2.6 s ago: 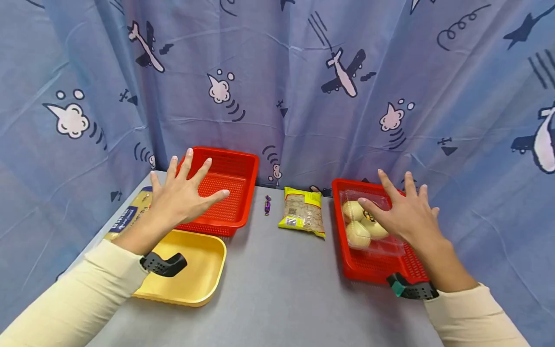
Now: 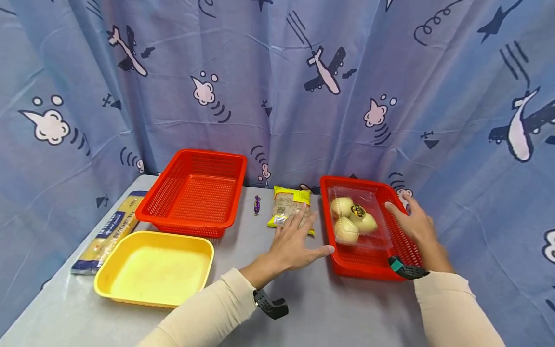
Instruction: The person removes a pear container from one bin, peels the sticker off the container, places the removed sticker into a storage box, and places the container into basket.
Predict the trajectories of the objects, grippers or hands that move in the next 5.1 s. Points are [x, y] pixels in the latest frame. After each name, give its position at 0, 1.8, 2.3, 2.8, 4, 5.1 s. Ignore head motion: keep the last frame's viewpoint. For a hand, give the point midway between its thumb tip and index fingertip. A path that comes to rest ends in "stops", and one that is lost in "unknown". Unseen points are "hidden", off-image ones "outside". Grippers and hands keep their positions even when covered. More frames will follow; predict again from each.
clear plastic container of pears: [358, 217] [358, 217] [358, 217] [358, 216] [365, 217] [374, 205]
left hand: [334, 227] [356, 245] stops
right hand: [406, 198] [392, 217] unknown

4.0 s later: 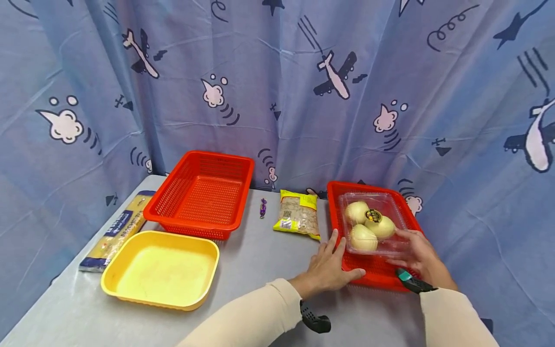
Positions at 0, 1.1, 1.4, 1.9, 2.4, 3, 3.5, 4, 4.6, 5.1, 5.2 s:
clear plastic container of pears: [373, 224] [384, 212] [382, 209] [379, 205] [373, 204] [356, 201] [333, 206] [313, 215] [294, 232] [286, 241] [284, 244]
right hand: [401, 228] [420, 220] [420, 216] [419, 215] [414, 213] [396, 212] [377, 221] [355, 233] [332, 252] [323, 261] [321, 263]

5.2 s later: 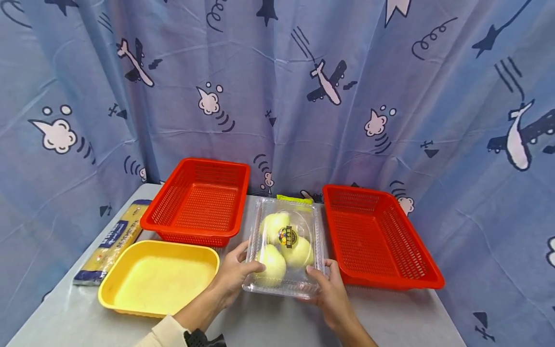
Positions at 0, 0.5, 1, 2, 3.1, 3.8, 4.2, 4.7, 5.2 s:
clear plastic container of pears: [285, 247] [281, 254] [279, 259] stops
left hand: [268, 250] [265, 260] [263, 265] stops
right hand: [322, 264] [316, 271] [313, 273] [310, 276] [301, 229] [289, 235] [286, 237] [286, 243] [285, 244]

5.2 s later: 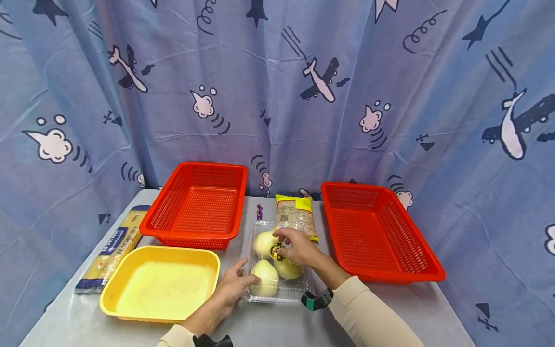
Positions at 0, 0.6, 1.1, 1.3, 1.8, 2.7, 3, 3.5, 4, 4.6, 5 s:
round black and gold sticker: [277, 253] [277, 253] [278, 252] [278, 252] [280, 246] [281, 245] stops
left hand: [263, 269] [262, 269] [262, 269] [262, 269] [262, 269] [261, 267] [256, 262] [232, 250] [192, 246] [164, 253] [150, 256]
right hand: [284, 243] [283, 245] [284, 246] [285, 245] [290, 238] [298, 244] stops

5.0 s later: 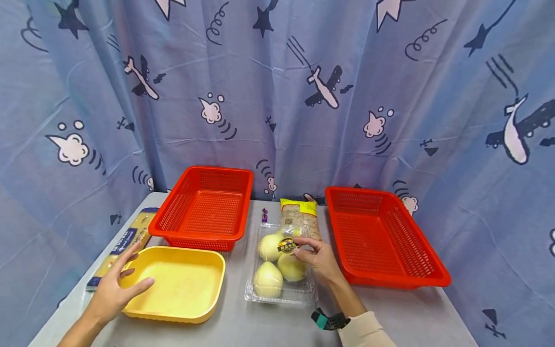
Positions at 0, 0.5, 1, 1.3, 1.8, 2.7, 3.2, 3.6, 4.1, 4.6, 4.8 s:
round black and gold sticker: [287, 245] [287, 246] [288, 244] [287, 242] [281, 234] [255, 223] [233, 218] [219, 218] [201, 221] [184, 231] [182, 233]
left hand: [158, 255] [150, 266] [150, 277] [147, 280] [147, 281] unknown
right hand: [304, 246] [304, 246] [305, 245] [304, 243] [299, 235] [273, 226] [252, 222] [238, 221] [219, 224] [201, 233] [198, 236]

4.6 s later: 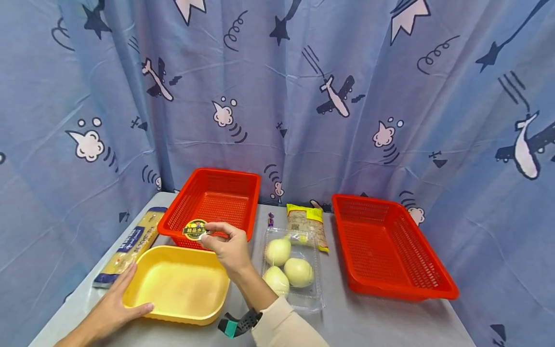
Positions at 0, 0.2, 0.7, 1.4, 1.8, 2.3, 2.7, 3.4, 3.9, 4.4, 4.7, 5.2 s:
round black and gold sticker: [196, 230] [193, 232] [185, 242] [177, 259] [175, 263] [173, 266] [179, 280] stops
right hand: [212, 233] [209, 236] [200, 246] [191, 260] [188, 264] [187, 267] [189, 272] [191, 272] [192, 263] [192, 251] [196, 248] [215, 245]

